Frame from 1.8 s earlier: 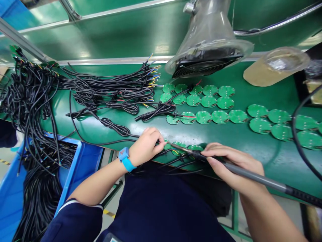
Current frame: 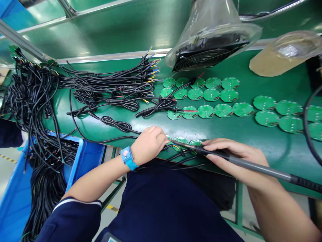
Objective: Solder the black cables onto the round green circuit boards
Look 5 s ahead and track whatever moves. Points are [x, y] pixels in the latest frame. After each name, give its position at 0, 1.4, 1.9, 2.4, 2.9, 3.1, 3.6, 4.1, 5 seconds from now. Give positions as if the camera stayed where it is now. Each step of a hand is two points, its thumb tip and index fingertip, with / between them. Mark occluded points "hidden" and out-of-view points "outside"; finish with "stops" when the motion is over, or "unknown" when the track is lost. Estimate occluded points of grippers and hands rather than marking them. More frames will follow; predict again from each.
soldering iron with gray handle: [248, 165] hidden [285, 167] [285, 166] [279, 162] [275, 161] [273, 162] [272, 165] [292, 163]
bundled black cable: [126, 104] [120, 96] [132, 127] [132, 126] [132, 127] [131, 126] [131, 123] [131, 121] [131, 121]
left hand: [169, 141]/[163, 141] [164, 80]/[165, 81] [187, 144]/[183, 146] [185, 141]/[181, 144] [185, 141]/[181, 143] [185, 142]/[181, 143] [183, 140]/[181, 143] [182, 138]/[180, 144] [182, 138]/[179, 143]

